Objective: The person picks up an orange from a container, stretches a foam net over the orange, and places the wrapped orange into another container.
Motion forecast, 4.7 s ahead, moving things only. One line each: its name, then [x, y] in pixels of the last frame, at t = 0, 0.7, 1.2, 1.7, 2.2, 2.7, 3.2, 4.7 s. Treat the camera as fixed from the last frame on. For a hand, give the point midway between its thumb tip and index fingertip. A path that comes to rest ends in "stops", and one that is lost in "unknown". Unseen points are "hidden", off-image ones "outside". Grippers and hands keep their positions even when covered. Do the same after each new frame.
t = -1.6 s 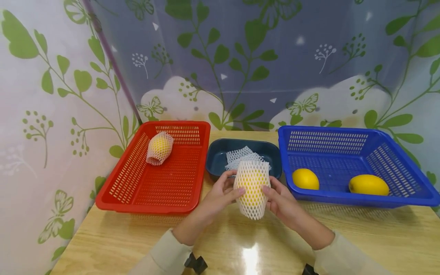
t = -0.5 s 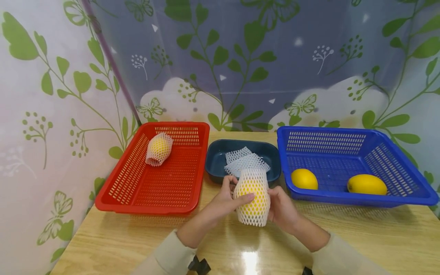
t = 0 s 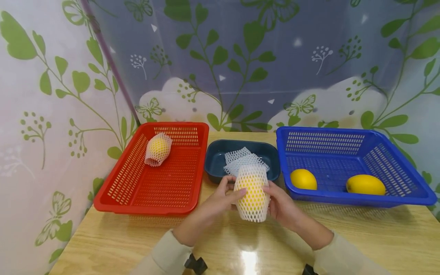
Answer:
yellow orange in white foam net: [252, 194] [251, 193] [247, 191] [224, 169] [184, 136] [171, 127] [174, 133] [189, 153]
left hand: [242, 182] [243, 182] [242, 178] [218, 160] [180, 131] [169, 123] [174, 130] [194, 145]
right hand: [256, 181] [257, 181] [252, 178] [245, 166] [217, 174] [196, 182] stops

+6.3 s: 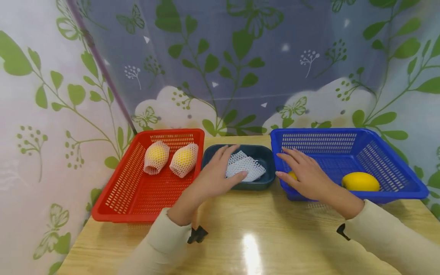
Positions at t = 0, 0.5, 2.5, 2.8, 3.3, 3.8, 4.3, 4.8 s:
yellow orange: [360, 183] [360, 183] hidden [343, 176] [326, 163] [293, 168] [261, 186] [256, 187]
left hand: [242, 157] [274, 166] unknown
right hand: [274, 163] [307, 162] unknown

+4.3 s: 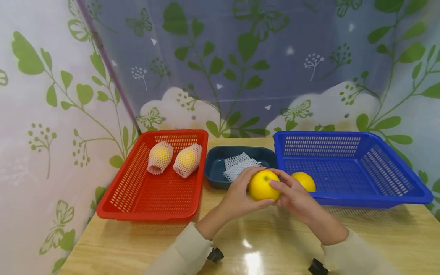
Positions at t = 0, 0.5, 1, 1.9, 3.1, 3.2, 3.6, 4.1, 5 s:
yellow orange: [265, 186] [260, 187] [255, 191] [253, 201] [248, 211] stops
left hand: [267, 182] [261, 181] [254, 184] [252, 193] [247, 203] [247, 203] stops
right hand: [266, 174] [262, 173] [259, 184] [255, 195] [251, 199] [253, 196] [251, 172] [246, 161] [248, 168]

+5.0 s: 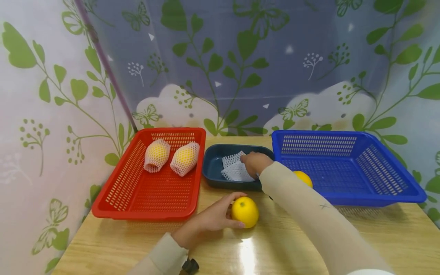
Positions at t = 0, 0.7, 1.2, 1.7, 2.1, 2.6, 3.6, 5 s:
white foam net: [237, 172] [237, 171] [235, 166] [235, 155] [249, 169] [254, 179] [248, 179] [252, 203]
left hand: [244, 206] [245, 205] [245, 205] [245, 204] [245, 202] [244, 199] [240, 173] [241, 177]
right hand: [246, 166] [245, 165] [243, 161] [246, 157] [255, 169] [260, 182] [255, 186] [254, 177]

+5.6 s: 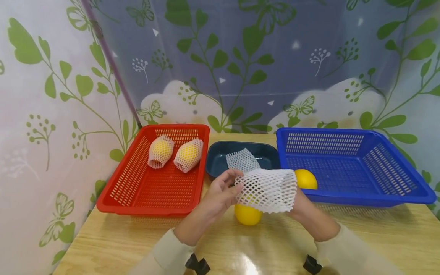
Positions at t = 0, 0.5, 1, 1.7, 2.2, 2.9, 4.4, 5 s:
yellow orange: [248, 212] [248, 212] [248, 212] [249, 208] [250, 209] [252, 186] [255, 185] [252, 188]
white foam net: [267, 190] [250, 202] [250, 209] [248, 207] [249, 208] [252, 178] [256, 183] [252, 188]
left hand: [243, 177] [237, 192] [236, 199] [234, 197] [237, 198] [237, 174] stops

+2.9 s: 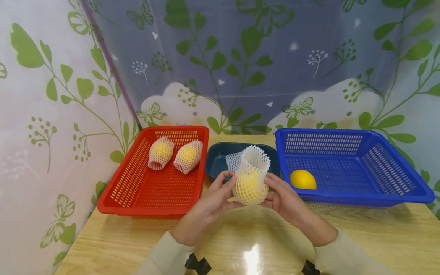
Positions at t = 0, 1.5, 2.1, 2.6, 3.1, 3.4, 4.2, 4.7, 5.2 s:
yellow orange: [250, 186] [253, 184] [250, 188] [251, 189] [252, 192] [253, 194] [253, 195] [257, 192] [253, 192]
white foam net: [251, 178] [255, 183] [252, 188] [252, 190] [252, 192] stops
left hand: [236, 175] [237, 177] [236, 175] [236, 179] [237, 181] [236, 179] [239, 183] [238, 186] [236, 178]
right hand: [258, 173] [263, 175] [262, 181] [262, 179] [262, 179] [262, 181] [263, 182] [266, 179] [263, 181]

